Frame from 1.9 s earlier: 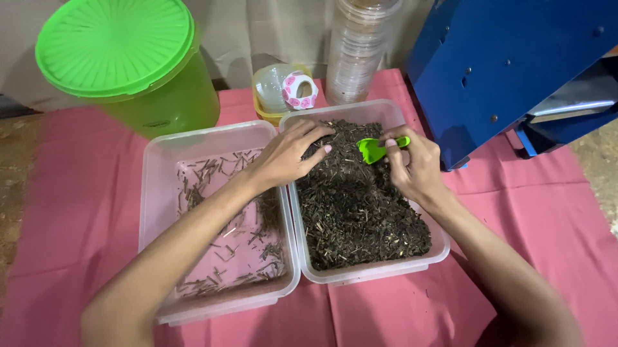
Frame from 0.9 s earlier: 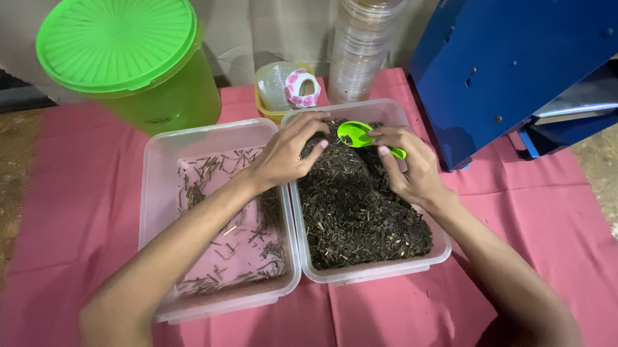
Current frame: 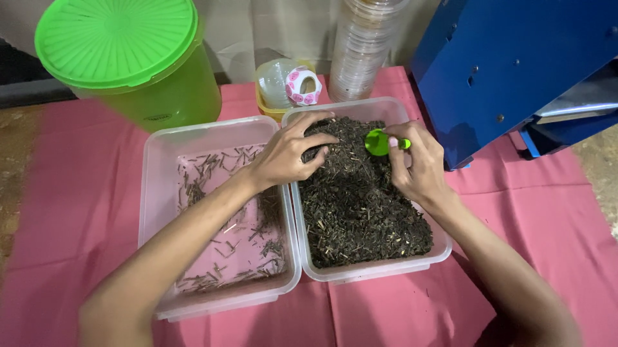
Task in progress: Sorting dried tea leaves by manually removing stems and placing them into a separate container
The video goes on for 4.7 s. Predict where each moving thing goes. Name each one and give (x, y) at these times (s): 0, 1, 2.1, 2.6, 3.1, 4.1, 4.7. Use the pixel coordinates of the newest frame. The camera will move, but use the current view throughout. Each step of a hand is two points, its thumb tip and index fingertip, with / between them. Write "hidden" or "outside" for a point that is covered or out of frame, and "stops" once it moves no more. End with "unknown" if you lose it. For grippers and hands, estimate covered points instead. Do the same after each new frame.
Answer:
green plastic spoon: (382, 143) (375, 137) (372, 149) (361, 145) (380, 133) (381, 150) (366, 150)
left hand: (324, 150)/(335, 144) (328, 146)/(335, 138) (335, 161)/(338, 139) (307, 137)/(335, 121) (313, 137)/(332, 124) (313, 136)/(333, 127) (325, 138)/(333, 131)
right hand: (391, 136)/(384, 132) (391, 145)/(384, 142) (378, 144)/(377, 139) (366, 155)/(365, 152) (393, 137)/(388, 135) (388, 138)/(385, 136) (374, 153)/(375, 153)

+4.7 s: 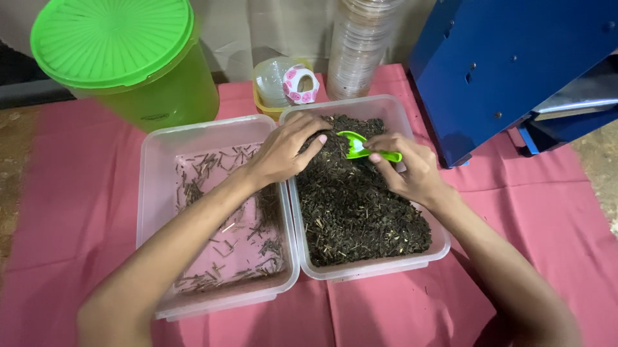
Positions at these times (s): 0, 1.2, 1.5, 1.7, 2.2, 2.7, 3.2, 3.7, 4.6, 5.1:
green plastic spoon: (363, 148) (370, 129) (381, 123) (381, 126) (378, 132) (375, 141) (346, 143) (267, 173) (347, 146) (358, 138)
left hand: (323, 137)/(331, 130) (319, 151)/(323, 141) (323, 149)/(327, 144) (324, 148)/(326, 145) (324, 140)/(318, 142) (319, 133)/(318, 134) (311, 143)/(310, 141) (254, 181)/(249, 179) (317, 160)/(306, 155) (311, 134)/(292, 145)
right hand: (371, 152)/(373, 152) (383, 136)/(378, 135) (396, 124)/(392, 124) (395, 123)/(391, 122) (394, 126)/(388, 121) (397, 126)/(389, 120) (363, 121)/(354, 113) (274, 151)/(265, 144) (350, 124)/(345, 112) (371, 109)/(361, 98)

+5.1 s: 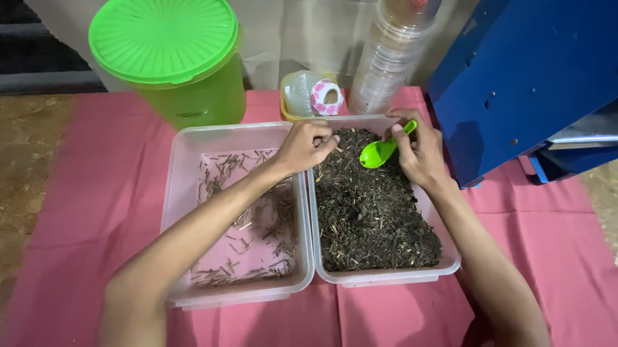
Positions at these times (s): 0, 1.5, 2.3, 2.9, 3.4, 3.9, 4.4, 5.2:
green plastic spoon: (381, 150) (360, 187) (390, 141) (390, 129) (390, 125) (390, 123) (374, 130) (375, 133)
left hand: (335, 143)/(316, 152) (337, 158)/(338, 149) (339, 154)/(342, 150) (339, 146)/(331, 155) (341, 150)/(343, 148) (341, 149)/(344, 149) (339, 153)/(342, 149) (342, 154)/(347, 150)
right hand: (396, 125)/(387, 113) (364, 171)/(359, 160) (412, 130)/(419, 105) (412, 123)/(405, 121) (407, 126)/(405, 119) (403, 124)/(403, 117) (382, 134)/(378, 126) (389, 133)/(383, 132)

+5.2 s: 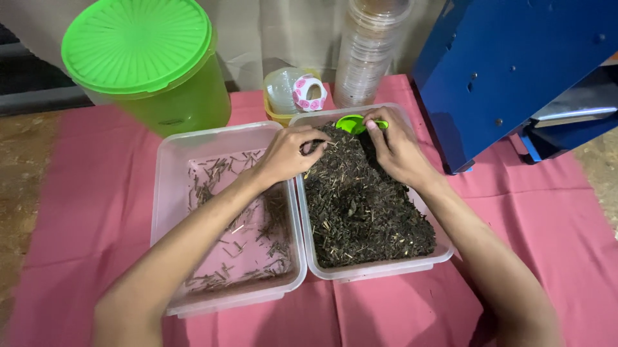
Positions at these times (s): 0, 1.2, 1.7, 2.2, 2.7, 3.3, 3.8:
green plastic spoon: (356, 124) (375, 130) (382, 127) (375, 134) (370, 138) (369, 134) (374, 123)
left hand: (326, 149)/(331, 144) (322, 157)/(318, 152) (324, 162)/(322, 157) (330, 159)/(332, 158) (338, 159)/(340, 153) (324, 137)/(332, 130) (320, 138)/(328, 134)
right hand: (370, 123)/(365, 123) (390, 112)/(388, 116) (379, 119)/(385, 121) (372, 127)/(370, 137) (369, 129)/(364, 137) (370, 125)/(368, 130) (382, 115)/(380, 114)

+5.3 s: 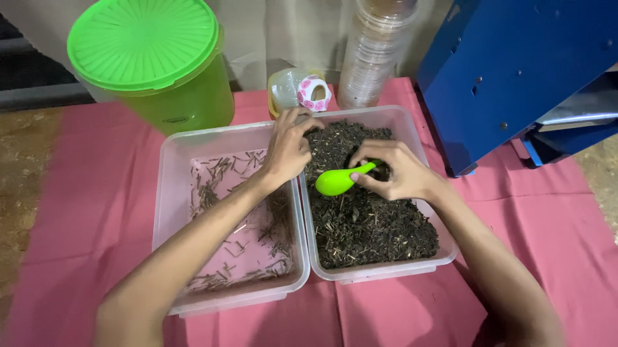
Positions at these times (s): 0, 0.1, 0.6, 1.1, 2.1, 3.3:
green plastic spoon: (341, 180) (341, 187) (328, 192) (364, 154) (376, 147) (332, 195)
left hand: (299, 145)/(320, 132) (300, 142)/(318, 132) (302, 143)/(321, 137) (309, 143)/(336, 130) (323, 139)/(336, 131) (316, 143)/(332, 135)
right hand: (355, 177)/(352, 168) (353, 183)/(350, 172) (341, 197)/(340, 185) (373, 158)/(372, 149) (384, 151)/(382, 129) (345, 197)/(337, 196)

